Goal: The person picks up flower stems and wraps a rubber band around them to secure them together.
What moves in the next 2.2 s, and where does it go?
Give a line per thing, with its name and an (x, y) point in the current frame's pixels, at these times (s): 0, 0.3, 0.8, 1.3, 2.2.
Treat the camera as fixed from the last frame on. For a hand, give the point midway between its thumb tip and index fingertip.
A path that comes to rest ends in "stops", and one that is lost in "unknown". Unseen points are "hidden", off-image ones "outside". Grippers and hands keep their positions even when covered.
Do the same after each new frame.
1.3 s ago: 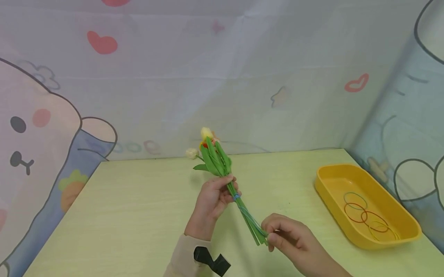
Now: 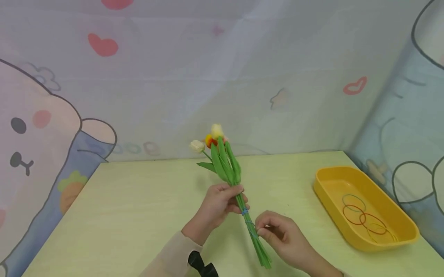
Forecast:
bunch of artificial tulips: (235, 186) (232, 190) (224, 201) (213, 213) (215, 219)
thin blue-green rubber band: (251, 226) (246, 235) (232, 249) (215, 255) (217, 261)
left hand: (242, 188) (239, 193) (231, 203) (218, 215) (221, 222)
right hand: (253, 226) (245, 233) (243, 239) (272, 210) (322, 196)

